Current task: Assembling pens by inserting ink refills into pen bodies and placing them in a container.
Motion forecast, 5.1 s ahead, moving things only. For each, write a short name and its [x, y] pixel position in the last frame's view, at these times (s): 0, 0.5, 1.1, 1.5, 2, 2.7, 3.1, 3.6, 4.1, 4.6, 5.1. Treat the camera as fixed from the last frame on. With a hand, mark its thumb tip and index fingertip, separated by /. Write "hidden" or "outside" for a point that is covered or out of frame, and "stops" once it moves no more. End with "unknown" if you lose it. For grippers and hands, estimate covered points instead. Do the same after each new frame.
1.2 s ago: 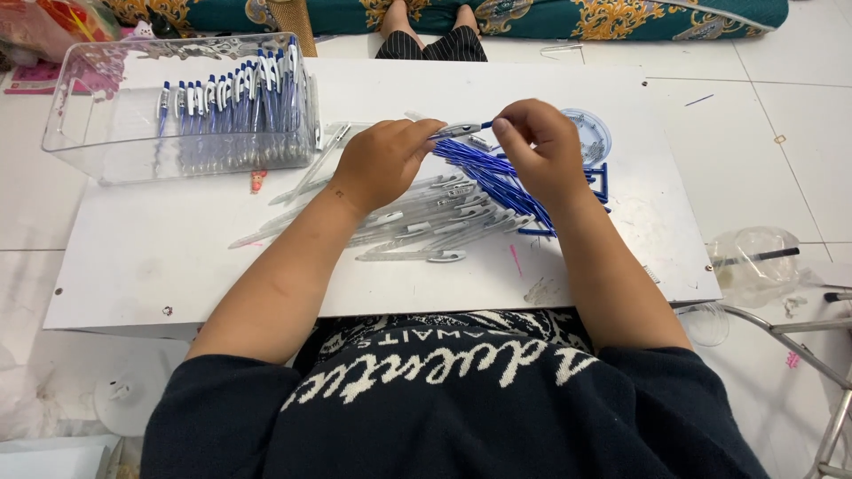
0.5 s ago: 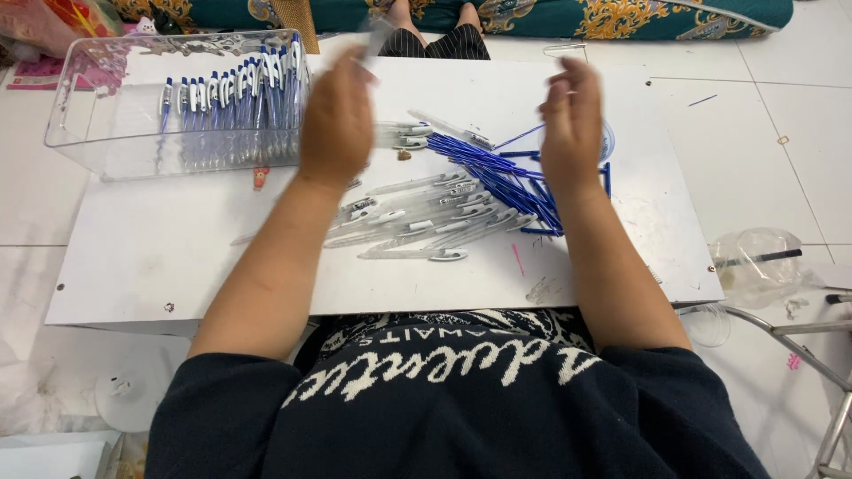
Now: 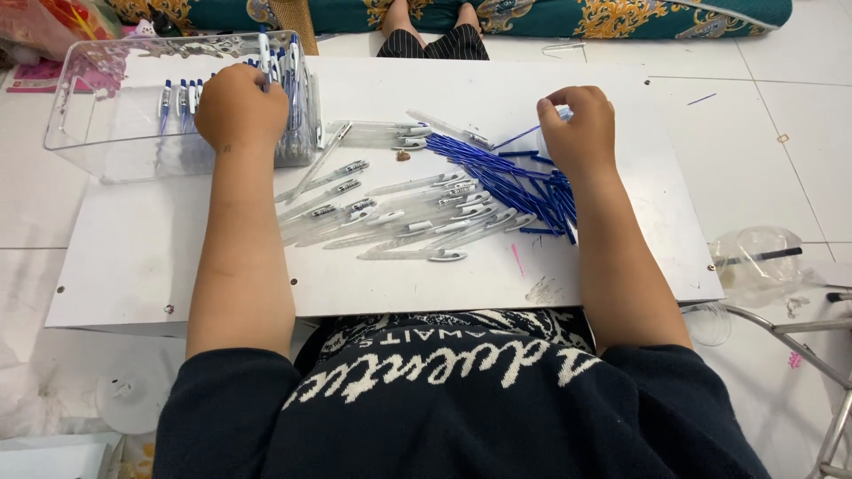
clear pen barrel with white clip: [319, 161] [319, 161] [374, 150] [404, 144] [446, 136] [451, 139] [454, 140] [454, 145] [458, 140] [454, 153] [427, 130]
left hand: [270, 90]/[271, 96] [336, 83]/[332, 91] [341, 146]/[342, 152] [339, 154]/[344, 158] [422, 146]/[443, 129] [442, 146]/[460, 120] [443, 149]/[461, 125] [448, 154]/[462, 128] [448, 151]/[461, 127] [451, 161]/[457, 146] [423, 132]/[431, 117]
right hand: [545, 101]/[542, 104] [557, 96]/[554, 102] [565, 133]/[567, 126] [563, 134]/[564, 128] [495, 117]/[491, 115] [479, 129]/[472, 128] [475, 130]/[469, 131] [473, 134]/[464, 135] [482, 133]/[468, 125] [464, 148]/[452, 133] [483, 161]/[482, 151]

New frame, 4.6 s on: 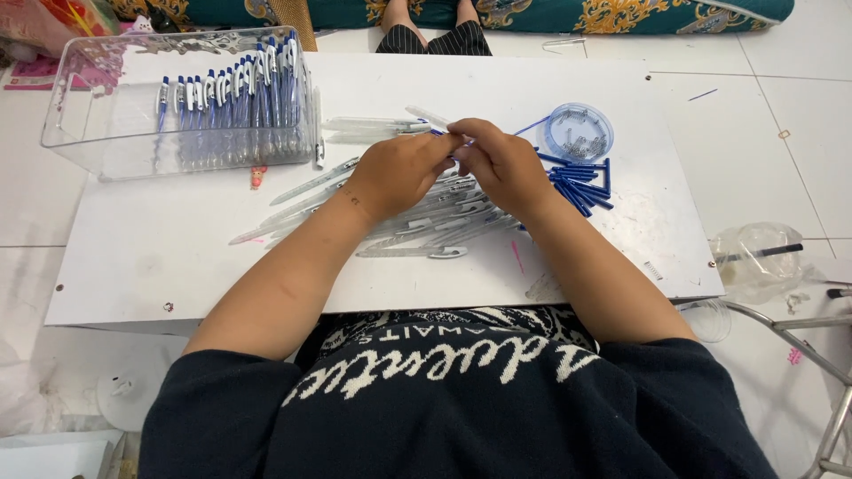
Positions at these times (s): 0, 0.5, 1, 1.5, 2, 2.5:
clear pen barrel with white clip: [453, 150] [424, 127] stops
thin blue ink refill: hidden [476, 151] [471, 122] [479, 113] [436, 122] hidden
short blue pen plunger: hidden hidden hidden [508, 143] [508, 143] [497, 121]
left hand: [450, 159]/[457, 144] [422, 129]/[429, 115] [420, 123]/[425, 119] [433, 137]/[440, 127] [426, 127]/[428, 121] [425, 139]/[440, 110]
right hand: [463, 146]/[451, 130] [482, 159]/[481, 149] [508, 104]/[499, 106] [531, 95]/[520, 96] [516, 137]/[515, 125] [511, 124]/[505, 123]

